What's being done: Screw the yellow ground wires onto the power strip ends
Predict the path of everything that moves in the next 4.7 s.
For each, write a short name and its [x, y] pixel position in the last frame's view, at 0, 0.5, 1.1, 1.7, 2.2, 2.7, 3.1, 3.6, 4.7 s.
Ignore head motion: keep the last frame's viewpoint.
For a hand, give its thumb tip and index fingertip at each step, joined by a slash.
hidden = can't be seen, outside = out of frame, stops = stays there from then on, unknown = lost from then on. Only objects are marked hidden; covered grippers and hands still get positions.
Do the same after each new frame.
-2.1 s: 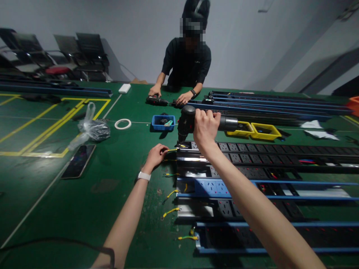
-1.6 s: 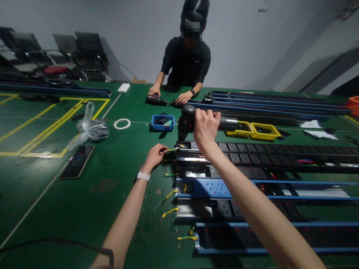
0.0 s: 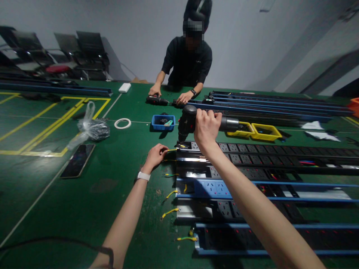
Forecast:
black cordless drill: [195, 120] [194, 120] [194, 120] [197, 121] [197, 121] [197, 121] [197, 121] [194, 120] [190, 113]
right hand: [201, 117]/[198, 116] [200, 117]/[197, 116] [199, 116]/[196, 116] [203, 117]/[199, 117] [203, 117]/[199, 117] [203, 117]/[199, 117] [202, 117]/[199, 117] [200, 115]/[196, 116] [191, 109]/[189, 108]

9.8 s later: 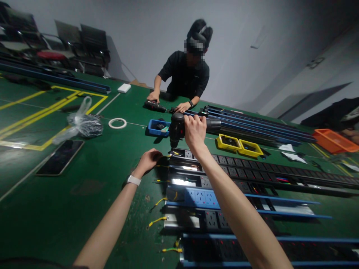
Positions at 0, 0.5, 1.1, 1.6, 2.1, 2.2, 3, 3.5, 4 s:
black cordless drill: [185, 126] [189, 129] [192, 132] [193, 132] [190, 130] [189, 130] [190, 130] [190, 129] [187, 129]
right hand: [188, 121]/[185, 122] [192, 125]/[189, 124] [197, 129]/[193, 126] [197, 128]/[194, 127] [194, 127]/[191, 126] [194, 126]/[191, 126] [195, 127]/[192, 126] [194, 126]/[191, 126] [191, 124]/[188, 125]

